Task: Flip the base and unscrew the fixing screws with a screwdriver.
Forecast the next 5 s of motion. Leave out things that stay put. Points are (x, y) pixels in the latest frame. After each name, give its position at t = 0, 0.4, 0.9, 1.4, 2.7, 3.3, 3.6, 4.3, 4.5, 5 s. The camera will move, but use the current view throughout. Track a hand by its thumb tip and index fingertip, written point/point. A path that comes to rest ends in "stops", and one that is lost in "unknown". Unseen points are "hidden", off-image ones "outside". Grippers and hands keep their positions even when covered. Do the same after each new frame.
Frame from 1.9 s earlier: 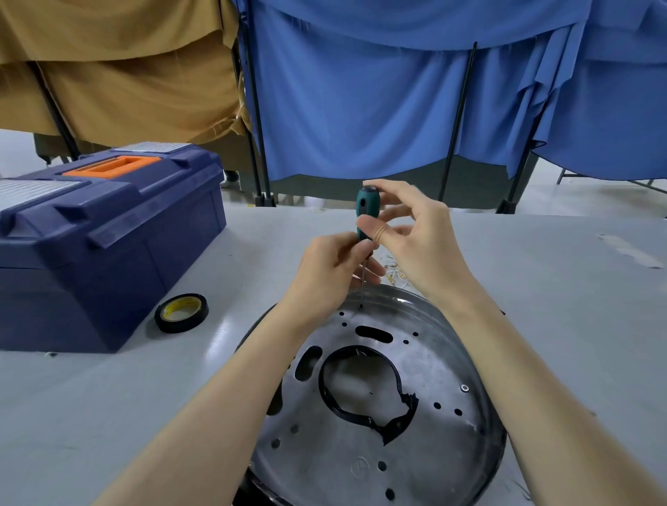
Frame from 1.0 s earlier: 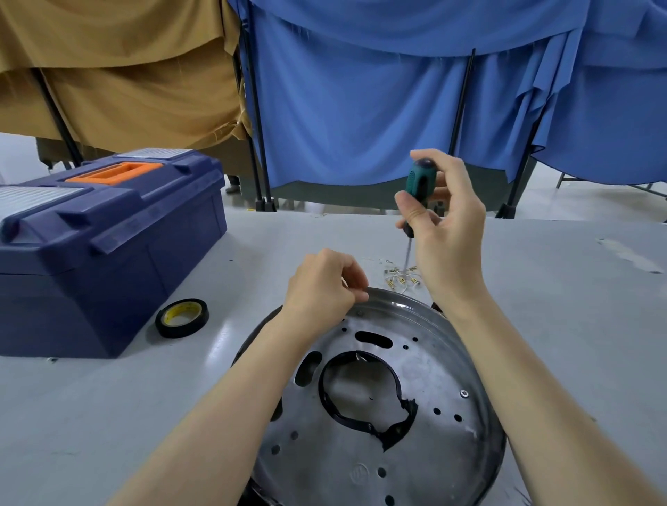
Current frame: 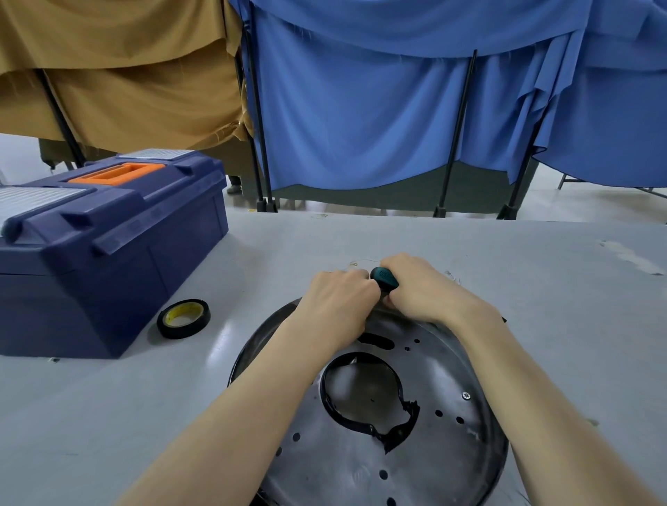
green-handled screwdriver: (387, 280) (386, 280) (387, 278) (387, 278) (395, 254) (465, 277) (489, 308) (455, 281) (439, 287) (428, 293)
round perforated metal base: (369, 407) (369, 407) (369, 407) (369, 407) (369, 407) (365, 405) (366, 405) (365, 401) (359, 394) (359, 393)
left hand: (354, 294)/(358, 300) (360, 292)/(365, 289) (353, 295)/(367, 300) (364, 295)/(373, 293) (349, 264)/(356, 262) (378, 299)/(380, 276) (374, 298)/(383, 282) (365, 292)/(372, 287) (348, 286)/(349, 285) (334, 316)/(343, 276)
right hand: (392, 294)/(386, 290) (393, 293)/(390, 290) (394, 292)/(393, 291) (390, 293)/(386, 292) (375, 273)/(376, 270) (467, 307)/(465, 302) (507, 335)/(504, 329) (442, 306)/(458, 306) (424, 315)/(445, 312) (422, 319)/(431, 306)

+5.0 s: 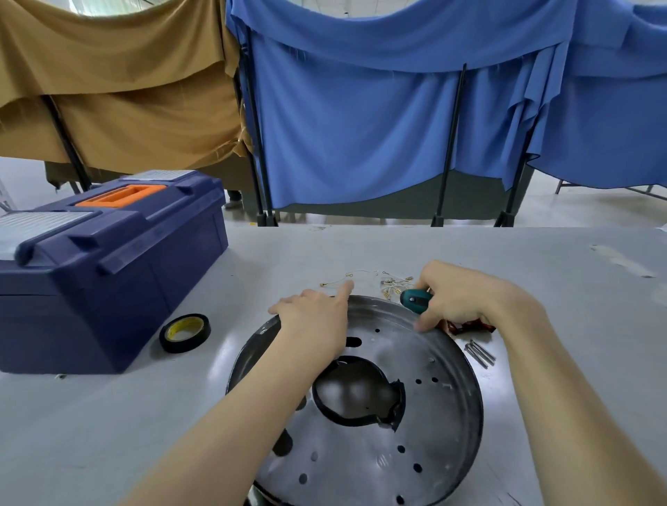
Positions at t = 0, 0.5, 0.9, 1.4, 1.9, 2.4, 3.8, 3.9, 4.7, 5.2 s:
green-handled screwdriver: (419, 302) (430, 302) (399, 288) (414, 287) (412, 288) (412, 290) (384, 264) (383, 264) (369, 269) (366, 261)
round perforated metal base: (354, 401) (347, 390) (340, 400) (374, 404) (365, 404) (360, 401) (370, 409) stops
left hand: (329, 326)/(338, 288) (359, 312)/(344, 284) (350, 302)/(331, 285) (324, 302)/(325, 305) (344, 303)/(327, 302) (323, 305)/(309, 304) (342, 301)/(332, 316) (342, 300)/(333, 314) (349, 291)/(363, 268) (365, 270)/(372, 274)
right hand: (414, 327)/(422, 314) (425, 331)/(438, 323) (386, 311)/(400, 307) (407, 310)/(408, 304) (406, 312)/(408, 307) (393, 309)/(403, 303) (375, 235)/(382, 264) (375, 234)/(383, 263) (352, 249)/(375, 267) (352, 246)/(375, 235)

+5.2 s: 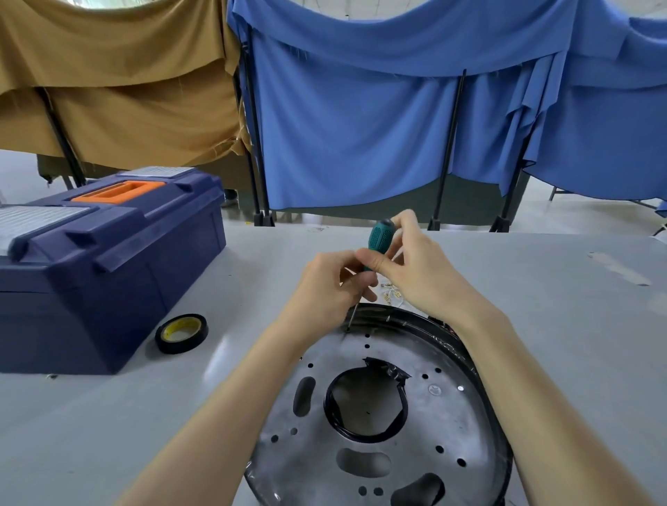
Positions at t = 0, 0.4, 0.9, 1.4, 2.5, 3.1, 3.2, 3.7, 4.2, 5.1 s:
green-handled screwdriver: (370, 263) (355, 262) (369, 265) (368, 265) (365, 266) (370, 267) stops
left hand: (368, 272)/(375, 277) (370, 272)/(346, 276) (371, 277)/(360, 276) (377, 274)/(360, 280) (372, 274)/(358, 282) (366, 263)/(380, 266) (365, 267)/(376, 276) (364, 271)/(377, 272) (362, 269)/(373, 278) (363, 267)/(374, 277)
right hand: (356, 248)/(379, 237) (357, 247)/(356, 215) (354, 252)/(375, 224) (360, 242)/(362, 199) (358, 251)/(363, 210) (362, 254)/(360, 207) (371, 255)/(363, 212) (373, 254)/(364, 215) (371, 250)/(367, 219) (373, 251)/(367, 207)

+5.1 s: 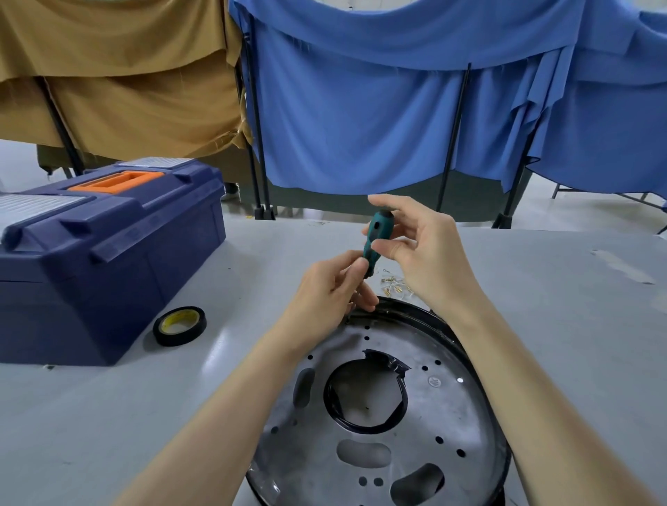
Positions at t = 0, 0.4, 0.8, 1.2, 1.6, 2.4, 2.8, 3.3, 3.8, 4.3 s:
left hand: (363, 261)/(374, 271) (372, 268)/(358, 275) (377, 269)/(353, 277) (370, 265)/(363, 273) (361, 261)/(368, 275) (366, 259)/(371, 264) (363, 257)/(367, 271) (360, 256)/(374, 270) (360, 258)/(370, 270) (360, 262)/(368, 272)
right hand: (374, 245)/(368, 199) (359, 246)/(360, 197) (353, 244)/(354, 201) (356, 241)/(355, 204) (370, 241)/(370, 215) (372, 244)/(362, 209) (370, 245)/(363, 196) (373, 242)/(365, 207) stops

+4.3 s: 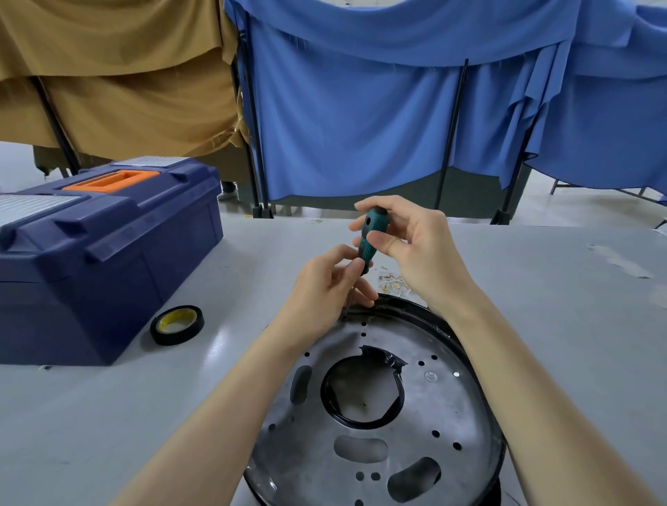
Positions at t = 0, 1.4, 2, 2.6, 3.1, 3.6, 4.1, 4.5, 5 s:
left hand: (358, 259)/(365, 269) (358, 259)/(366, 269) (373, 270)/(356, 269) (360, 255)/(373, 260) (360, 263)/(368, 267) (370, 266)/(357, 268) (371, 262)/(357, 268) (369, 265)/(357, 265) (357, 253)/(365, 263)
right hand: (369, 235)/(359, 207) (370, 237)/(359, 201) (350, 236)/(348, 197) (365, 234)/(358, 198) (367, 231)/(358, 204) (354, 230)/(348, 198) (356, 231)/(353, 192) (353, 236)/(351, 194) (370, 229)/(361, 190)

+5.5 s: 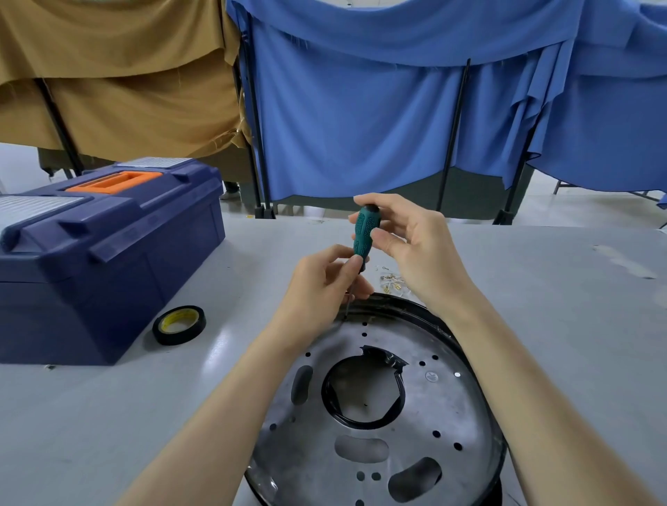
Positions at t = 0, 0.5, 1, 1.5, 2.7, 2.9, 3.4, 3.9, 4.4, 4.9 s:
left hand: (358, 257)/(364, 263) (372, 266)/(353, 266) (374, 267)/(361, 261) (362, 260)/(365, 263) (363, 259)/(366, 264) (363, 260)/(358, 269) (368, 266)/(359, 266) (357, 257)/(365, 265) (366, 267)/(359, 265) (374, 279)/(354, 267)
right hand: (370, 233)/(354, 201) (351, 235)/(347, 200) (355, 232)/(359, 187) (363, 234)/(365, 197) (366, 236)/(364, 202) (357, 235)/(352, 201) (356, 238)/(355, 195) (372, 232)/(365, 202) (359, 229)/(353, 203) (353, 236)/(357, 200)

